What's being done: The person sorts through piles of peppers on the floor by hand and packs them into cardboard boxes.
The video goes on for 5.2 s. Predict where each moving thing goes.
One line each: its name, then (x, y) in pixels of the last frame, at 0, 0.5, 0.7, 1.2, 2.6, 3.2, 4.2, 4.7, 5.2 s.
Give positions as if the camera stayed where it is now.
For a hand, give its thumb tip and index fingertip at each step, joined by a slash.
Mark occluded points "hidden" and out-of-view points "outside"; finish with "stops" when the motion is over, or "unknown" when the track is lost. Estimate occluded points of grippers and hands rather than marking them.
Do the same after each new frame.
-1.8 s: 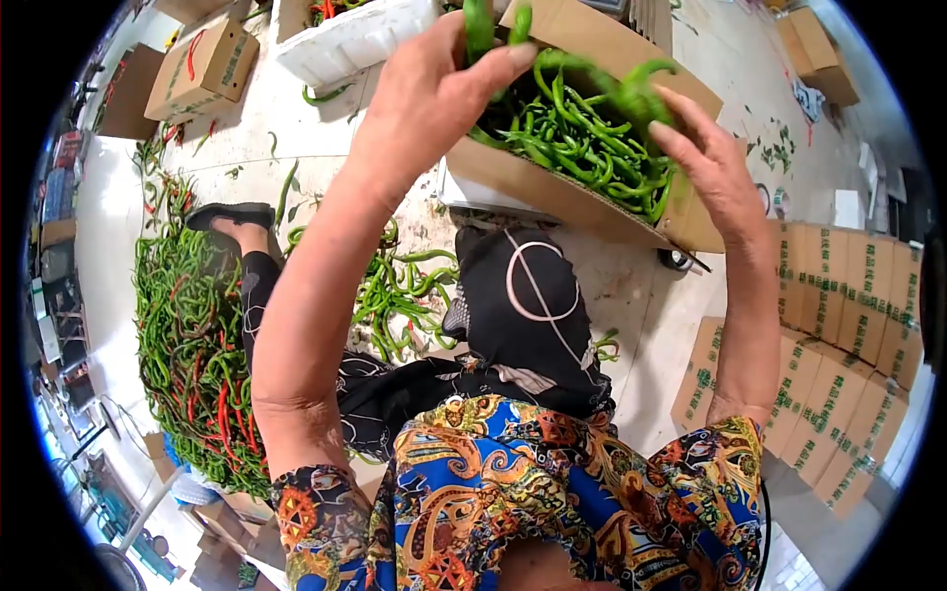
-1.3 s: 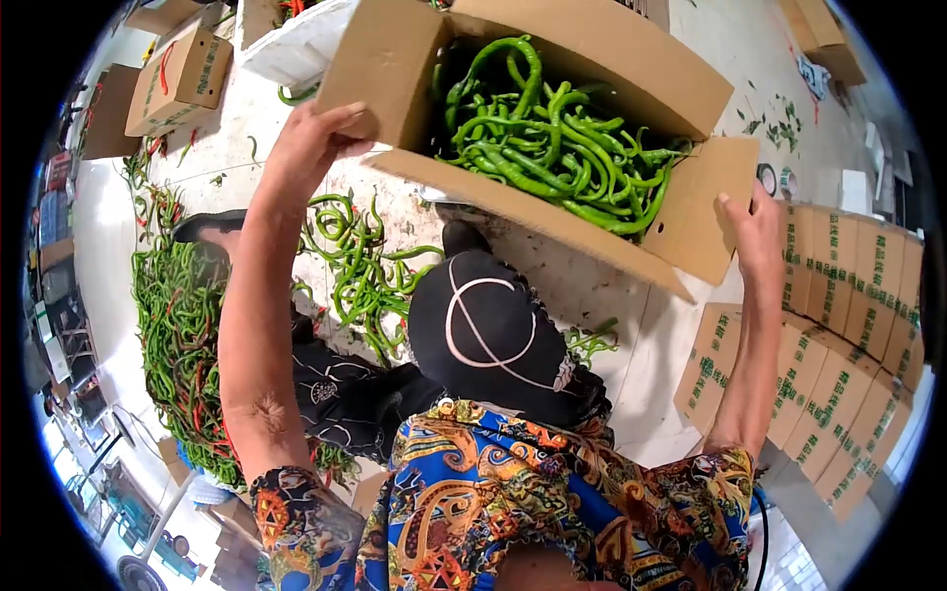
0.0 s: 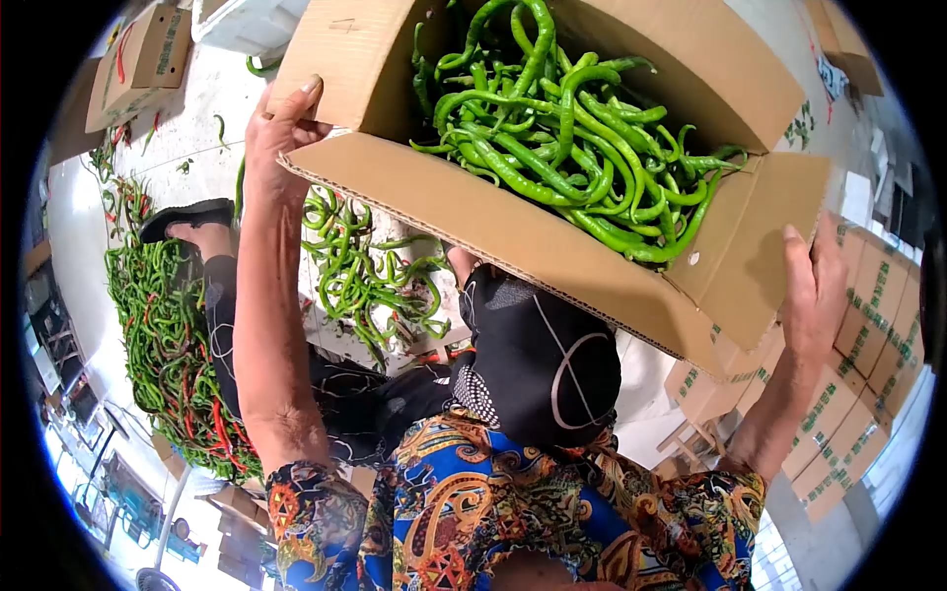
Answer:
open cardboard box of green peppers: (555, 155) (564, 158) (579, 165) (597, 163) (640, 216) (628, 203) (530, 180) (510, 175) (542, 164)
left hand: (312, 87)/(310, 79) (339, 32)/outside (534, 191)/(573, 178) (597, 162)/(591, 143) (493, 102)/(541, 76) (466, 125)/(475, 88) (295, 90)/(297, 70) (278, 102)/(293, 83) (292, 103)/(307, 86)
right hand: (795, 232)/(793, 204) (791, 241)/(791, 208) (793, 247)/(793, 209) (800, 251)/(800, 220) (805, 273)/(811, 231) (801, 266)/(801, 217) (815, 257)/(812, 212) (855, 229)/(860, 162) (863, 246)/(879, 178)

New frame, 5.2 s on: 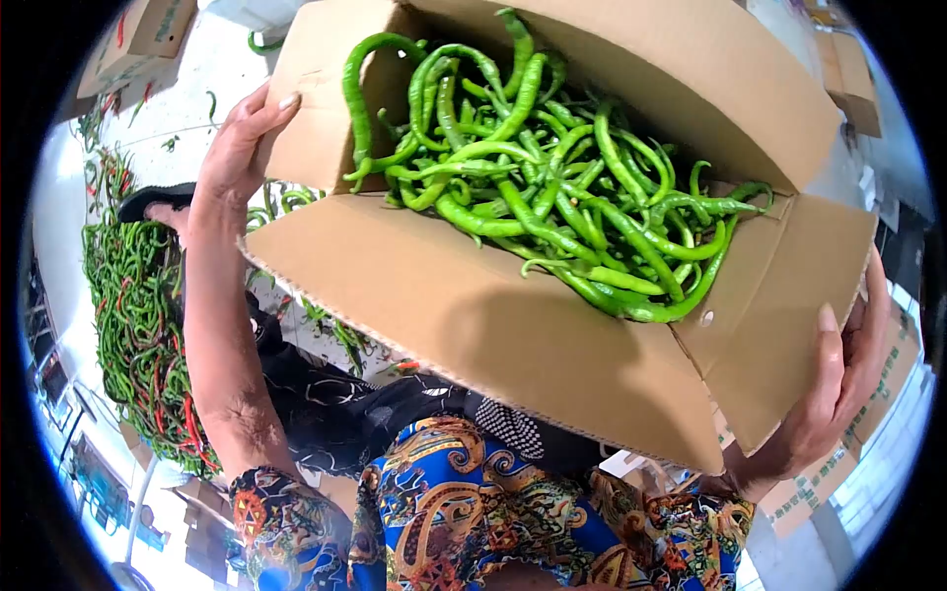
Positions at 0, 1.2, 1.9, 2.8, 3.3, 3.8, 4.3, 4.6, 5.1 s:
open cardboard box of green peppers: (555, 199) (570, 190) (563, 193) (595, 130) stops
curled green pepper with a blemished tip: hidden hidden hidden (738, 96) (743, 196) (766, 237) hidden hidden hidden
left hand: (296, 97)/(311, 79) (468, 75)/(532, 41) (582, 216)/(582, 196) (702, 22)/(700, 37) (728, 93)/(721, 92) (774, 361)/(764, 225) unknown
right hand: (841, 310)/(867, 247) (807, 289)/(835, 237) (784, 281)/(809, 238) (783, 243)/(820, 213) (721, 276)/(699, 220) (771, 253)/(800, 225) (687, 349)/(729, 350) (464, 459)/(446, 452) (376, 316)/(376, 302)

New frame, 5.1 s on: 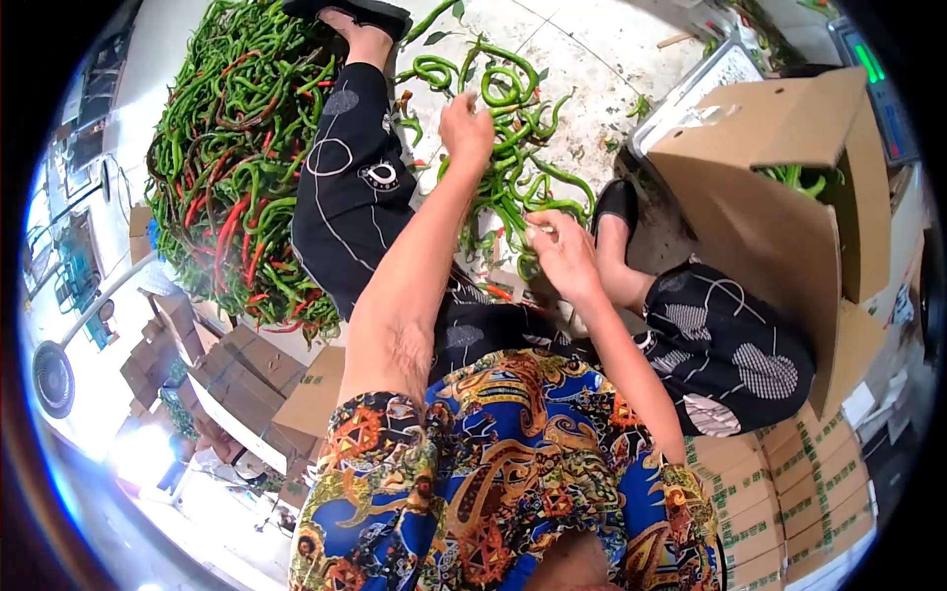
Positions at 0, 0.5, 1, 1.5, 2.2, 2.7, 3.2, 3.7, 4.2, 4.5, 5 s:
bunch of green peppers: hidden hidden (553, 182) (593, 159) (579, 142) (561, 120) (568, 163) (592, 197) (600, 230) (594, 224) (618, 222)
long slender green pepper: hidden hidden (463, 75) (463, 75) (463, 75) (463, 75) (472, 72) (459, 57) (480, 111) (499, 125) (570, 179)
left hand: (479, 111)/(469, 93) (493, 83)/(489, 81) (549, 74)/(527, 71) (536, 60)/(529, 63) (428, 72)/(413, 79) (556, 119)/(547, 111) (469, 92)/(457, 90) (466, 66)/(472, 65) (482, 122)/(494, 110) (504, 138)/(521, 124) (562, 215)/(558, 199)
right hand: (535, 233)/(537, 220) (571, 188)/(582, 171) (566, 189)/(566, 180) (591, 145)/(584, 141) (581, 130)/(583, 128) (559, 117)/(555, 118) (563, 148)/(564, 148) (586, 189)/(588, 187) (602, 222)/(601, 217) (590, 223)/(593, 212) (605, 218)/(608, 207)

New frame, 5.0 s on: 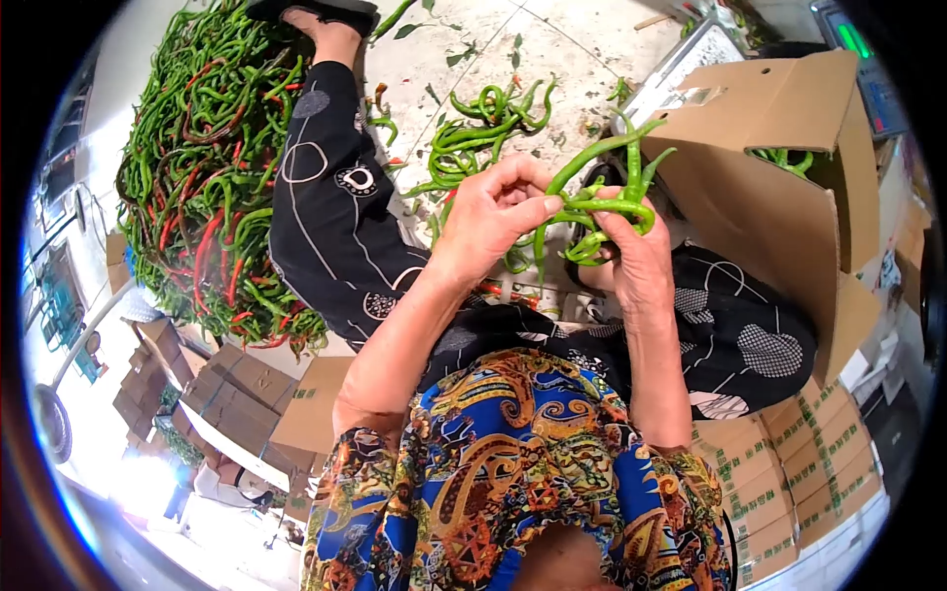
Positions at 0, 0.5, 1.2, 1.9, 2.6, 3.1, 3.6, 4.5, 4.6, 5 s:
bunch of green peppers: (614, 210) (628, 220) (648, 228) (640, 236) (632, 248) (896, 385) hidden hidden hidden hidden
long slender green pepper: (570, 170) (585, 191) (574, 223) (571, 237) (566, 244) (571, 222) hidden hidden hidden hidden
left hand: (559, 207)/(553, 190) (562, 231)/(552, 216) (549, 253)/(537, 243) (554, 264)/(542, 252) (555, 247)/(555, 244) (550, 227)/(558, 228) (803, 78)/(746, 46) (465, 108)/(465, 103) (449, 147)/(451, 141) (527, 129)/(529, 126)
right hand: (601, 207)/(603, 195) (605, 213)/(607, 196) (630, 204)/(628, 190) (642, 212)/(624, 201) (635, 224)/(609, 201) unknown

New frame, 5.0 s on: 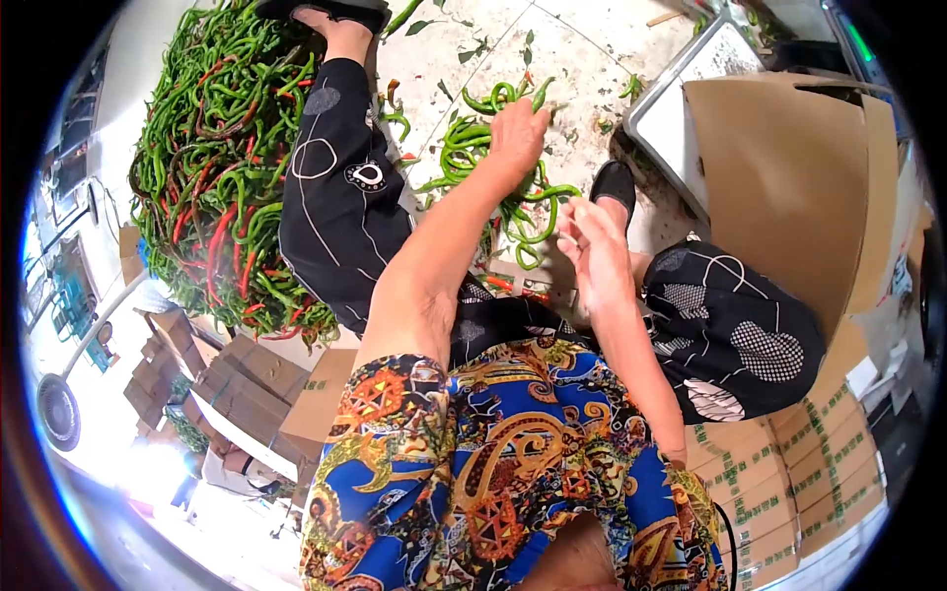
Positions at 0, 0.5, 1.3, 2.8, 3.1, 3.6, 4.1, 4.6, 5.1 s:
handful of curly green peppers: hidden hidden (559, 191) (604, 195) (595, 191) (688, 215) (659, 222) (629, 224) (617, 212)
long hooked green pepper: hidden hidden hidden hidden hidden hidden hidden (568, 158) (593, 173)
left hand: (536, 125)/(538, 122) (515, 113)/(503, 107) (518, 191)/(517, 168) (533, 190)/(520, 192) (590, 204)/(583, 206) (532, 235)/(526, 229) (536, 207)/(540, 202) (539, 192)/(531, 185) (575, 205)/(571, 178)
right hand: (580, 208)/(570, 202) (576, 178)/(564, 182) (583, 176)/(567, 179) (596, 181)/(596, 183) (585, 176)/(582, 182) (681, 206)/(688, 195) (647, 215)/(647, 208) (634, 211)/(629, 206) (631, 205)/(612, 196)

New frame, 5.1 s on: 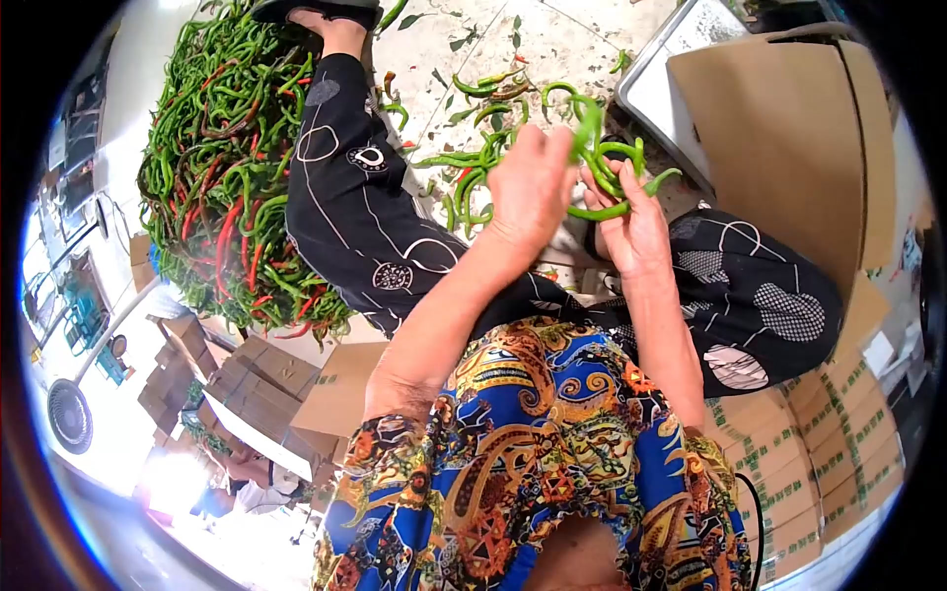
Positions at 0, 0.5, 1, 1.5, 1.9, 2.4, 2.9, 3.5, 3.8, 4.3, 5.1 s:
handful of curly green peppers: (614, 174) (694, 151) (911, 270) (843, 212) hidden hidden hidden hidden hidden hidden hidden
long hooked green pepper: (592, 148) (584, 160) (769, 196) (711, 174) (711, 174) (652, 178) (915, 242) hidden hidden hidden hidden
left hand: (571, 170)/(564, 142) (561, 241)/(570, 213) (567, 209)/(577, 197) (496, 179)/(503, 170) (569, 159)/(573, 146) (588, 143)/(599, 135) unknown
right hand: (628, 167)/(609, 162) (706, 155)/(699, 131) (918, 296)/(914, 228) (853, 258)/(851, 244) (684, 273)/(685, 245) (557, 272)/(559, 262) (530, 269)/(525, 256) (528, 266)/(526, 258) (525, 237)/(528, 232) (493, 145)/(498, 137) (502, 159)/(502, 162)

